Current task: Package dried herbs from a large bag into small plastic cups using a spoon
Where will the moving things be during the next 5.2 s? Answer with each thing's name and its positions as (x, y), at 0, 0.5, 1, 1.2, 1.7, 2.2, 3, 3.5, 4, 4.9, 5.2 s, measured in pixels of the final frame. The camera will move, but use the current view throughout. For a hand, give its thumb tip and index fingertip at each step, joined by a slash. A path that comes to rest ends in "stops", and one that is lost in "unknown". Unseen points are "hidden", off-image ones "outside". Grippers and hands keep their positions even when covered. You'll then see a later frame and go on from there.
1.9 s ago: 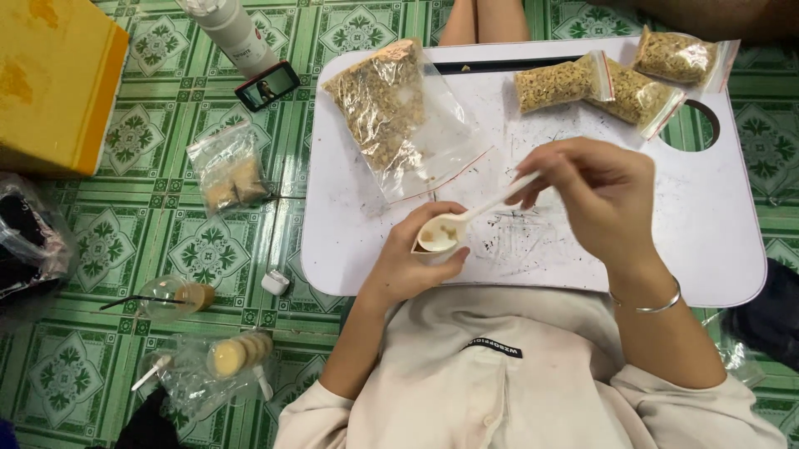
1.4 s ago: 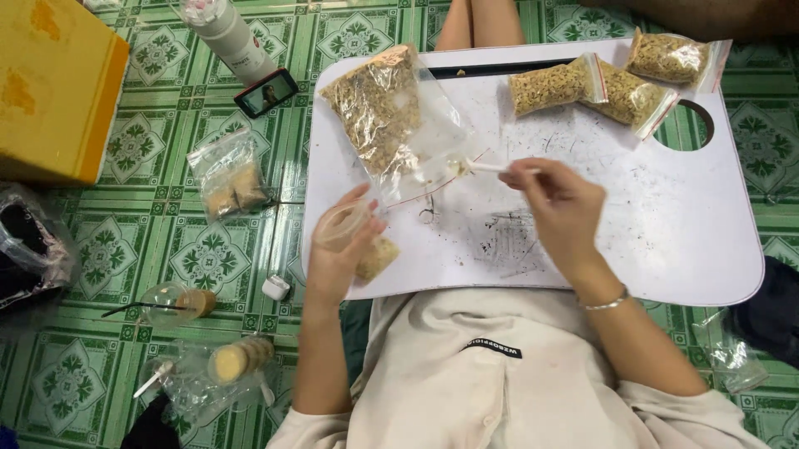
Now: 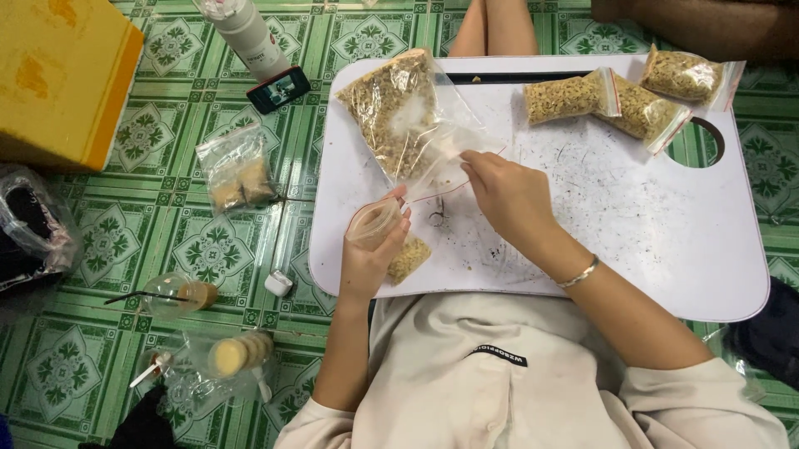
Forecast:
white plastic spoon: (457, 157) (451, 158) (451, 158) (451, 158) (451, 162) (438, 147) (429, 153) (415, 169) (411, 174) (423, 171) (443, 175)
small partly filled zip bag of herbs: (390, 242) (390, 242) (388, 243) (392, 241) (391, 242) (391, 245) (394, 242) (391, 239) (391, 240) (354, 247) (366, 243)
left hand: (408, 224)/(400, 201) (409, 232)/(399, 203) (410, 232)/(397, 203) (414, 233)/(400, 203) (414, 235)/(401, 208) (414, 234)/(401, 207) (415, 233)/(382, 184) (413, 231)/(369, 178) (413, 231)/(377, 179) (381, 238)/(369, 211) (402, 241)/(366, 207)
right hand: (468, 166)/(462, 158) (522, 204)/(533, 186) unknown

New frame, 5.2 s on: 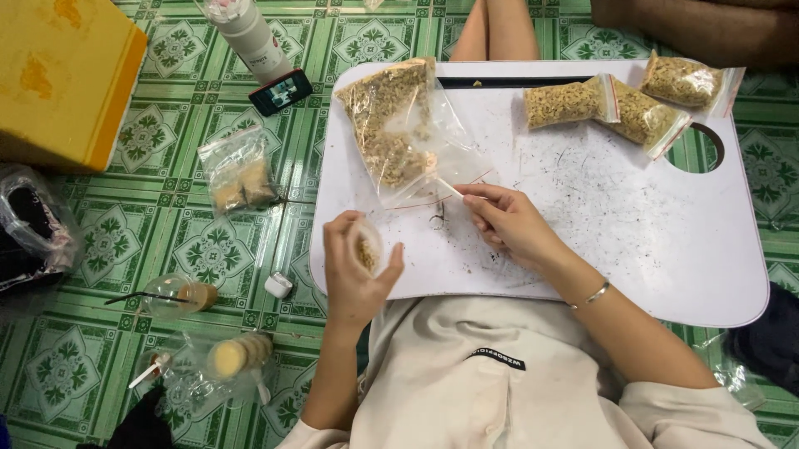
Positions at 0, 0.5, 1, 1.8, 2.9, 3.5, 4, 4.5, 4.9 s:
white plastic spoon: (442, 182) (469, 197) (475, 197) (477, 224) (450, 291) (476, 197) (446, 191) (424, 182) (417, 172)
small partly filled zip bag of herbs: (365, 249) (402, 252) (411, 244) (404, 235) (415, 272) (403, 246) (410, 242) stops
left hand: (400, 248)/(365, 213) (439, 294)/(399, 229) (449, 277)/(406, 217) (440, 256)/(397, 210) (439, 305)/(430, 245) (426, 267)/(404, 220) (431, 265)/(413, 217) stops
right hand: (468, 199)/(455, 189) (491, 210)/(476, 201) (500, 210)/(483, 201) (512, 240)/(493, 230) (483, 312)/(462, 304) (492, 219)/(484, 205) (447, 201)/(444, 188) (425, 192)/(419, 186) (430, 182)/(424, 181)

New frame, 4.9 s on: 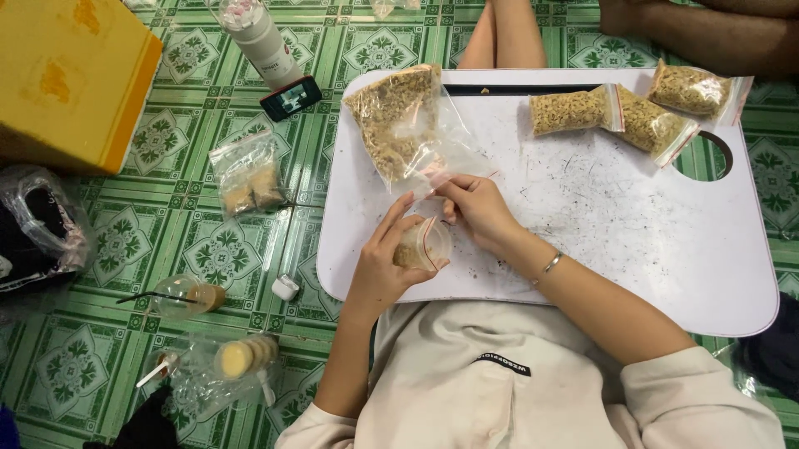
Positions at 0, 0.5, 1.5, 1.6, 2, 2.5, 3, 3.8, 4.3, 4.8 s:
white plastic spoon: (426, 177) (454, 184) (475, 246) (463, 266) (445, 271) (443, 279) (436, 279) (437, 260) (417, 265) hidden
small partly filled zip bag of herbs: (421, 246) (414, 247) (429, 245) (431, 255) (409, 267) (409, 272) (407, 273) (409, 261) (398, 264) (395, 272)
left hand: (446, 269)/(425, 223) (441, 271)/(412, 227) (461, 272)/(424, 222) (465, 286)/(432, 230) (444, 300)/(421, 245) (445, 306)/(422, 249) (446, 308)/(425, 247) (445, 272)/(415, 233) (406, 288)/(421, 239) (416, 284)/(406, 276)
right hand: (439, 187)/(432, 186) (473, 194)/(467, 187) (512, 259)/(499, 245) (487, 275)/(472, 263) (487, 220)/(474, 207) (451, 230)/(446, 223) (434, 266)/(415, 271) (443, 269)/(434, 261) (435, 273)/(415, 263) (396, 257)/(402, 251)

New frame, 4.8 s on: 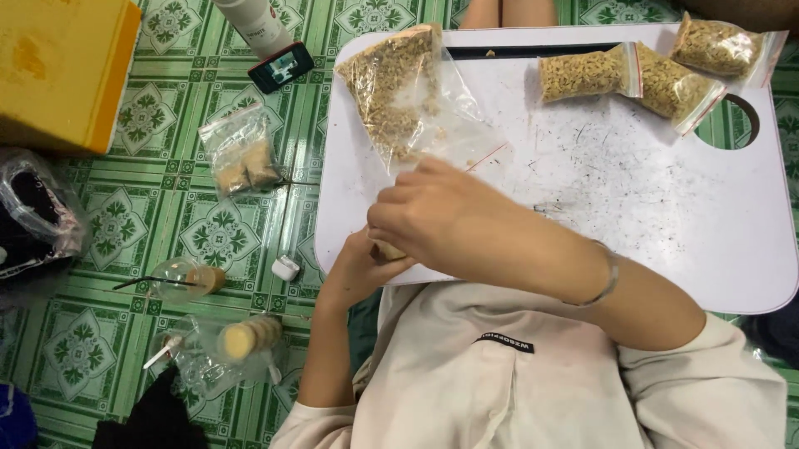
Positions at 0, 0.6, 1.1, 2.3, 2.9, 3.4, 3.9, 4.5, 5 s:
white plastic spoon: hidden hidden (394, 234) (475, 172) (457, 157) (433, 127) (484, 153) (436, 153) (434, 151)
small partly filled zip bag of herbs: (390, 249) (383, 236) (393, 238) (380, 220) (382, 223) (388, 225) stops
left hand: (412, 261)/(401, 254) (413, 262)/(405, 236) (421, 260)/(411, 219) (421, 232)/(399, 193) (417, 233)/(392, 177) (423, 243)/(401, 186) stops
right hand: (382, 237)/(389, 231) (401, 238)/(401, 238) (416, 241)/(408, 236) (507, 171)/(495, 166) (484, 181)/(475, 165) (437, 161)/(440, 161) (506, 178)/(496, 169) (457, 196)/(443, 180) (453, 187)/(445, 171)

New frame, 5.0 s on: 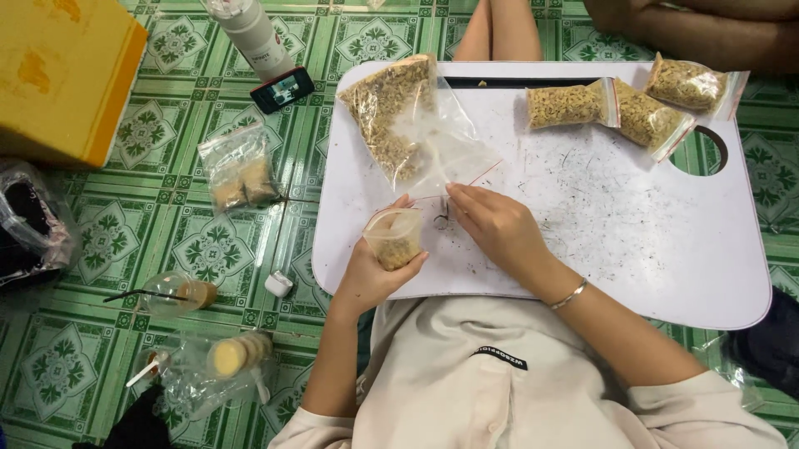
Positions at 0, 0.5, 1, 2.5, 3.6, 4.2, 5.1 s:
white plastic spoon: (441, 170) (439, 163) (433, 165) (458, 185) (458, 250) (477, 218) (437, 190)
small partly filled zip bag of herbs: (393, 239) (393, 240) (392, 239) (376, 238) (422, 239) (404, 252) (393, 252)
left hand: (428, 257)/(409, 202) (427, 258)/(407, 205) (426, 257)/(405, 200) (406, 241)/(383, 204) (431, 237)/(422, 206) (441, 248)/(421, 223) (405, 223)/(401, 196)
right hand: (457, 204)/(450, 188) (455, 187)/(453, 179) (451, 188)/(449, 182) (485, 202)/(478, 193) (483, 263)/(471, 247) (520, 210)/(508, 204) (451, 220)/(440, 203)

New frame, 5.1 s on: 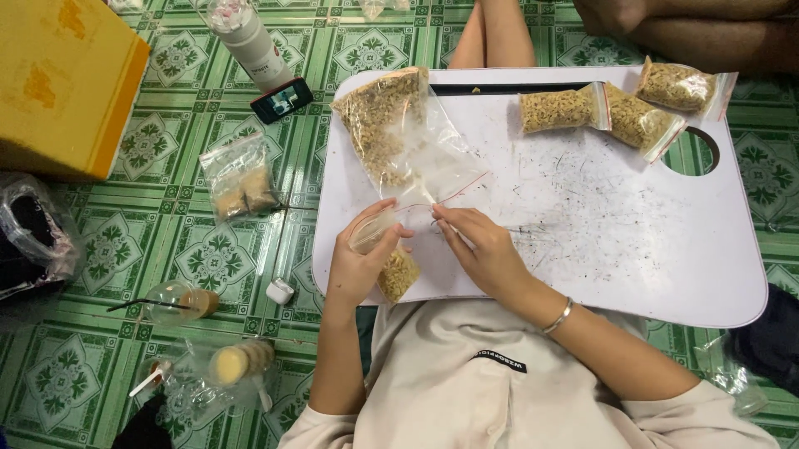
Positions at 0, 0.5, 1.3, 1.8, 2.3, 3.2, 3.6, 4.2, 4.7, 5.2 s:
white plastic spoon: (428, 195) (413, 183) (454, 176) (493, 207) (433, 258) (463, 188) (475, 194) (454, 180) (464, 179) (461, 180)
small partly filled zip bag of herbs: (387, 256) (391, 254) (381, 237) (416, 233) (421, 242) (370, 240) (381, 237) (405, 231) (403, 236) (401, 236)
left hand: (398, 228)/(394, 201) (404, 227)/(397, 196) (400, 228)/(375, 195) (421, 225)/(408, 189) (430, 231)/(416, 195) (392, 228)/(377, 208) (393, 228)/(379, 200) (416, 228)/(399, 191) stops
right hand: (443, 224)/(431, 207) (432, 194)/(421, 189) (491, 186)/(475, 176) (545, 212)/(525, 201) (473, 274)/(445, 261) (515, 198)/(493, 185) (516, 207)/(497, 193) (480, 211)/(474, 195) (480, 218)/(484, 209) (480, 217)/(488, 212)

